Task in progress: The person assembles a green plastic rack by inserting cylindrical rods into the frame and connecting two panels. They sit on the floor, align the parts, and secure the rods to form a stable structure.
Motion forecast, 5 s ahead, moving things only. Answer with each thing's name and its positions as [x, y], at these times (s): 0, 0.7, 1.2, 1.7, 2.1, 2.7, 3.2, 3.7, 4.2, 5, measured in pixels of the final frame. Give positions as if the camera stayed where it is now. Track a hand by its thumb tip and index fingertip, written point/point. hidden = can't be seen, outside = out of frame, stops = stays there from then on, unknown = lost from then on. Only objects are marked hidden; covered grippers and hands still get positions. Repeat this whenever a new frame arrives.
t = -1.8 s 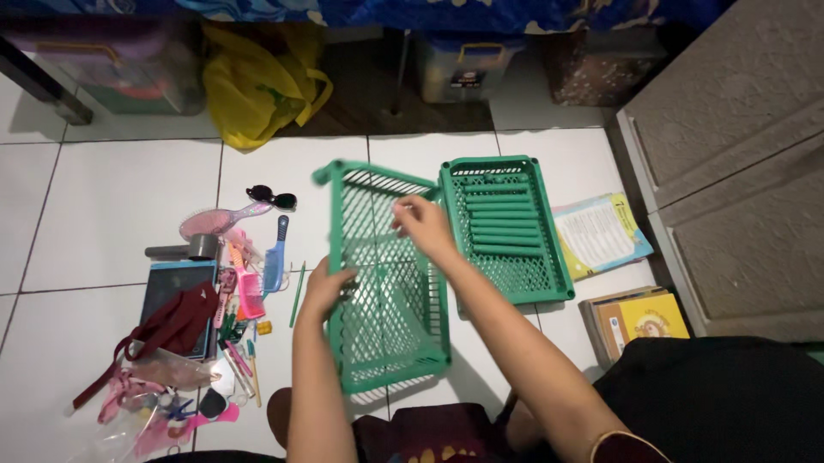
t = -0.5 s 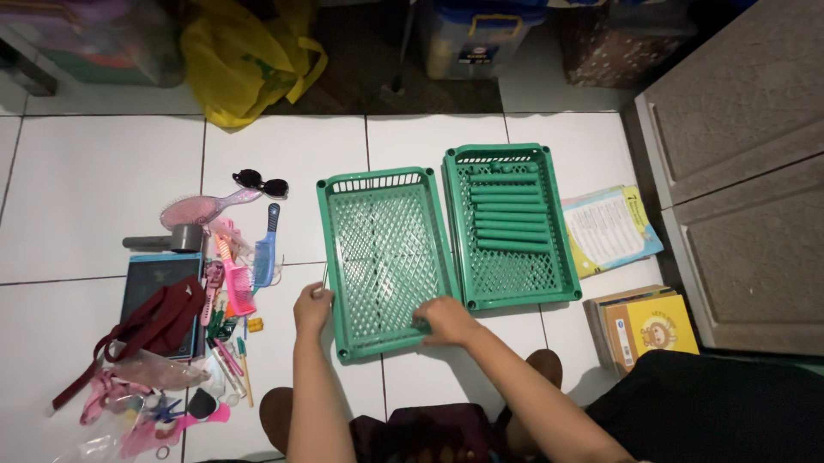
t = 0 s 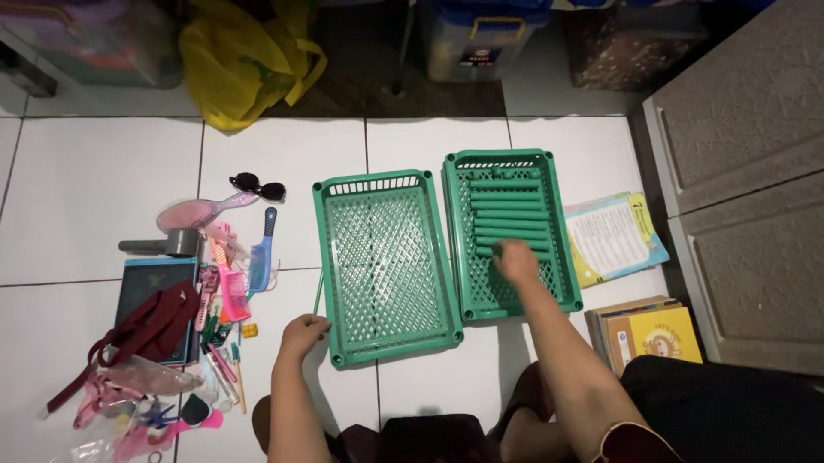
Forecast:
green plastic lattice tray: [386, 268] [389, 256] [391, 256] [390, 256] [387, 258] [388, 255] [384, 254] [384, 259] [384, 259] [384, 251]
green plastic rod: [511, 252] [477, 286] [481, 326] [481, 325] [462, 333] [463, 342] [470, 334] stops
green plastic rod: [511, 242] [511, 242] [511, 242] [511, 242] [511, 242] [511, 242] [514, 237] [509, 252] [497, 235] [333, 347]
left hand: [328, 322]/[327, 323] [338, 310]/[321, 295] [360, 332]/[322, 303] [360, 333]/[323, 303] [359, 333]/[320, 305] [358, 334]/[321, 303] [355, 332]/[318, 303] [311, 315]/[314, 316] [307, 301]/[312, 300] [326, 322]/[338, 333]
right hand: [497, 258]/[499, 246] [478, 287]/[473, 272] [492, 327]/[479, 322] [474, 331]/[476, 332] [461, 332]/[465, 327] [430, 326]/[450, 321] [490, 248]/[491, 247] [526, 250]/[526, 247] [513, 235]/[522, 225] [339, 353]/[333, 337]

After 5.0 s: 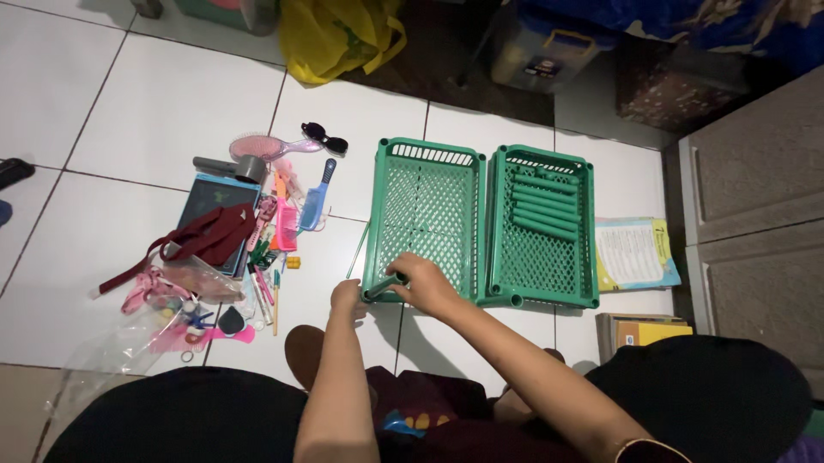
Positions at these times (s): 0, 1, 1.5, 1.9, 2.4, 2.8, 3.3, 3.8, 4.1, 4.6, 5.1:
green plastic rod: [384, 286] [365, 299] stops
green plastic rod: [543, 229] [543, 229] [543, 229] [543, 229] [543, 229] [548, 232] [538, 241] [554, 192] [520, 149] [507, 146] [501, 144]
left hand: [359, 279]/[367, 291] [368, 285]/[371, 287] [363, 276]/[370, 275] [358, 275]/[365, 278] [346, 260]/[348, 257] [366, 254]/[356, 244] [363, 264]/[363, 237] [368, 271]/[364, 247] stops
right hand: [391, 289]/[390, 273] [369, 305]/[363, 289] [328, 282]/[341, 276] [329, 278]/[343, 271] [390, 249]/[393, 237] [561, 225]/[565, 223] [562, 242]/[559, 233] [580, 188]/[591, 177] [537, 140]/[547, 127] [518, 133]/[527, 118] [506, 133]/[513, 115]

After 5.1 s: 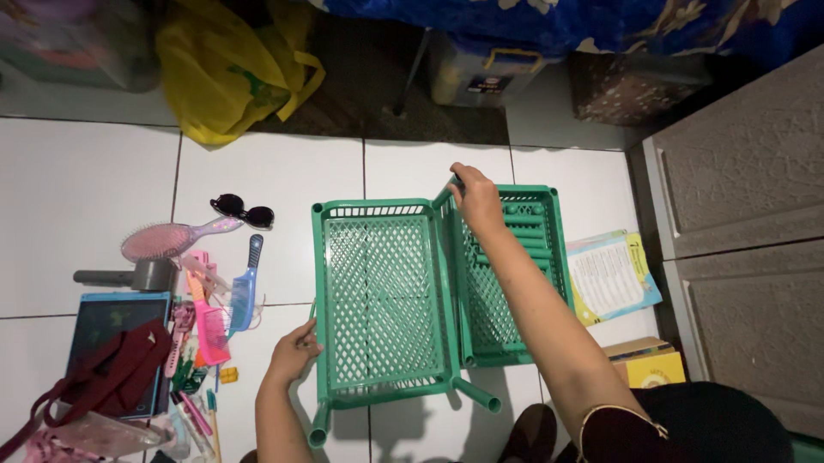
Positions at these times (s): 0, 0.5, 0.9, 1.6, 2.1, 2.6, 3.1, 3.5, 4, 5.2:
green plastic lattice tray: [382, 302] [382, 301] [380, 301] [379, 303] [379, 303] [376, 306] [377, 305] [379, 305] [377, 304] [446, 307]
green plastic rod: [507, 261] [506, 261] [505, 273] [484, 237] [358, 202] [310, 202] [309, 201] [310, 202] [315, 188] [315, 188]
left hand: [321, 351]/[315, 322] [321, 347]/[315, 318] [319, 346]/[312, 316] [319, 346]/[315, 317] [323, 346]/[318, 315] [321, 348]/[317, 318] [323, 349]/[318, 317] [324, 348]/[320, 317] [317, 339]/[314, 314] [454, 302]/[439, 286]
right hand: [448, 188]/[452, 168] [514, 263]/[517, 257] [523, 277]/[520, 264] [505, 256]/[510, 248] [362, 198]/[370, 175] [304, 198]/[302, 178] [300, 198]/[297, 180] [298, 189]/[298, 175] [326, 196]/[323, 144] [554, 310]/[561, 307]

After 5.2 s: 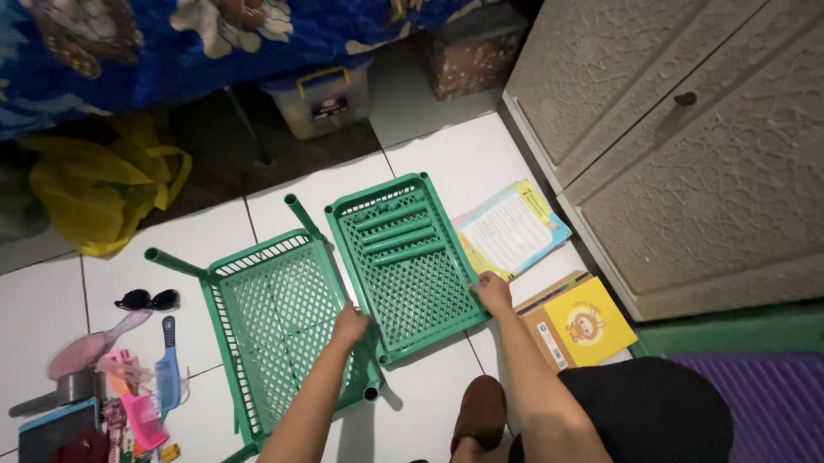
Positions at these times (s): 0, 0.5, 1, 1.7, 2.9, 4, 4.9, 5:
green plastic lattice tray: [407, 268] [408, 271] [409, 273] [418, 274] [513, 217] [400, 283] [393, 284] [393, 284]
green plastic lattice tray: hidden hidden hidden [415, 286] [343, 189] [51, 349] [211, 355] [213, 359]
left hand: [370, 314]/[356, 303] [378, 321]/[361, 309] [381, 314]/[365, 308] [366, 296]/[357, 294] [326, 243]/[306, 235] outside/[4, 460] [118, 421]/[138, 404] [124, 415]/[140, 401]
right hand: [468, 285]/[478, 278] [470, 284]/[479, 277] [472, 284]/[483, 277] [485, 283]/[493, 280] [583, 253]/[590, 249] [446, 295]/[461, 282] [347, 383]/[342, 369] [348, 389]/[343, 376]

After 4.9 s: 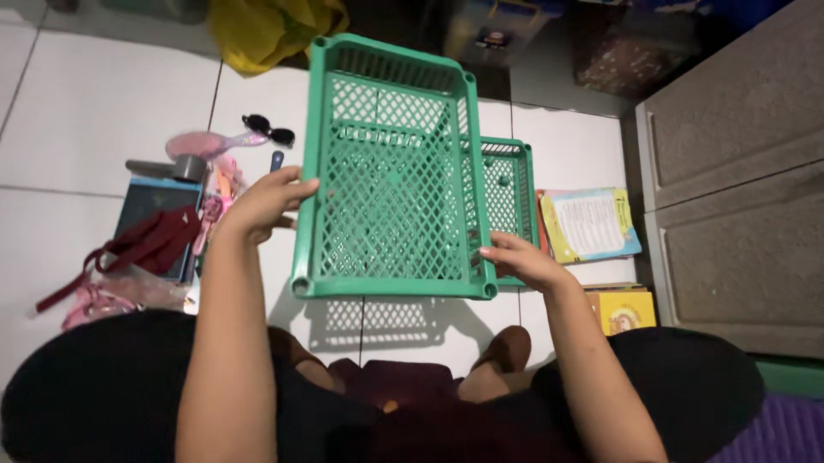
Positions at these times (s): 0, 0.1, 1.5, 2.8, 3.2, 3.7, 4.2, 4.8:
green plastic lattice tray: [393, 174] [390, 179] [378, 172] [389, 188] [390, 188] [388, 193] [394, 183] [395, 186]
left hand: [316, 183]/[321, 183] [320, 181]/[322, 182] [317, 185]/[312, 186] [306, 206]/[307, 203] [307, 202]/[309, 200] [308, 204]/[311, 201] [305, 204]/[308, 201] [284, 218]/[287, 214]
right hand: [481, 249]/[467, 242] [476, 255]/[463, 249] [457, 248]/[449, 236] [468, 99]/[458, 99] [466, 104]/[457, 104] [466, 100]/[453, 97] [458, 110]/[453, 100] [462, 124]/[455, 113]

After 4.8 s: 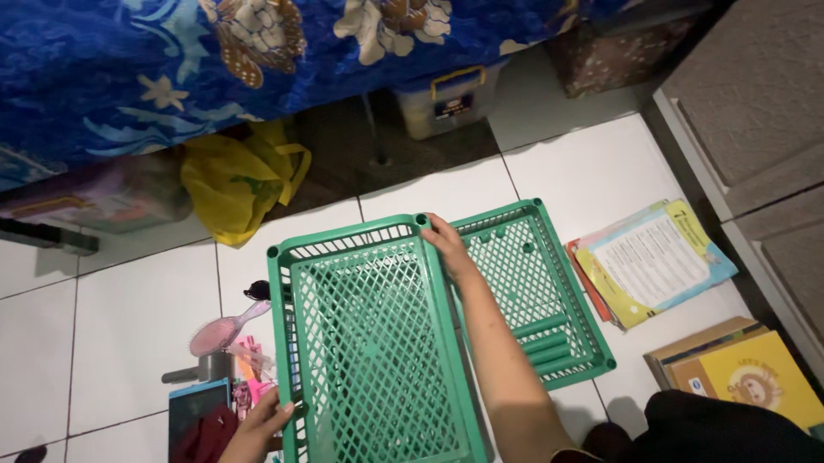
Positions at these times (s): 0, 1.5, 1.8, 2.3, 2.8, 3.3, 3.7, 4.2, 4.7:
green plastic lattice tray: [373, 354] [332, 445] [313, 431] [321, 438] [330, 420] [316, 396] [328, 388] [311, 428] [327, 391]
left hand: [291, 408]/[298, 394] outside outside/[316, 457] outside/[293, 448] [307, 442]/[273, 424] [292, 438]/[263, 412] [273, 432]/[256, 411] outside outside
right hand: [430, 231]/[421, 218] outside outside outside outside/[378, 437] outside/[379, 432] outside outside outside

